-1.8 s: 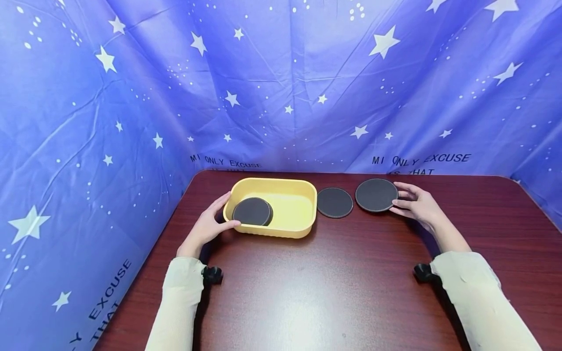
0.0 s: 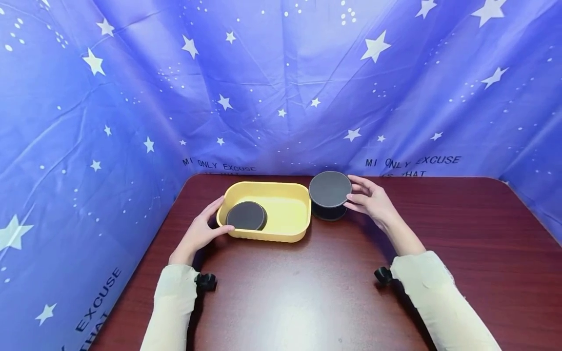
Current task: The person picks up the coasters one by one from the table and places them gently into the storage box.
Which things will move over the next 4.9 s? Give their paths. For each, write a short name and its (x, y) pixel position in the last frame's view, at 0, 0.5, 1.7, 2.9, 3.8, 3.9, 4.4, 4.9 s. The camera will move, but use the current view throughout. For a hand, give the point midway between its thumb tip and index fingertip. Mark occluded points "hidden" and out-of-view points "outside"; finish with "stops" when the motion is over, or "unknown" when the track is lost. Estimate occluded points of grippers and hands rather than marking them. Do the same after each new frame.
round black coaster: (330, 189) (313, 190) (272, 201) (249, 215) stops
right hand: (354, 187) (336, 187) (292, 195) (272, 209) (268, 205) (272, 202) (311, 183) (340, 189)

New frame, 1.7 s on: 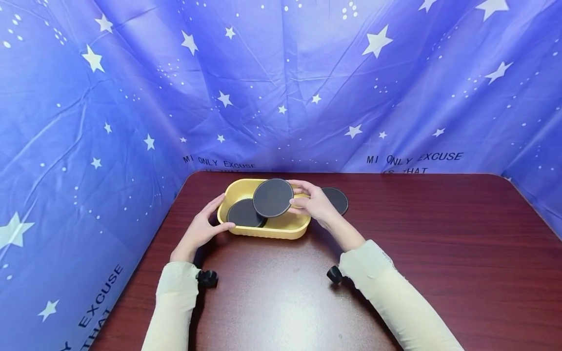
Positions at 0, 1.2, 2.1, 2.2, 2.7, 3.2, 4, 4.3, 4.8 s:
round black coaster: (273, 198) (250, 212) stops
right hand: (293, 192) (273, 206) (269, 203) (272, 199) (312, 180) (341, 186) (342, 201) (340, 202) (347, 199)

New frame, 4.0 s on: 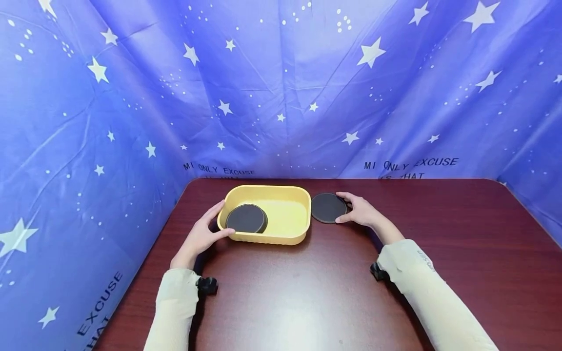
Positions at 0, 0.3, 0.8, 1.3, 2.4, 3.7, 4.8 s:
round black coaster: (329, 208) (329, 208) (331, 205) (331, 206) (335, 197) (327, 189) (293, 198)
right hand: (340, 206) (339, 208) (346, 204) (351, 204) (358, 195) (351, 188) (317, 193)

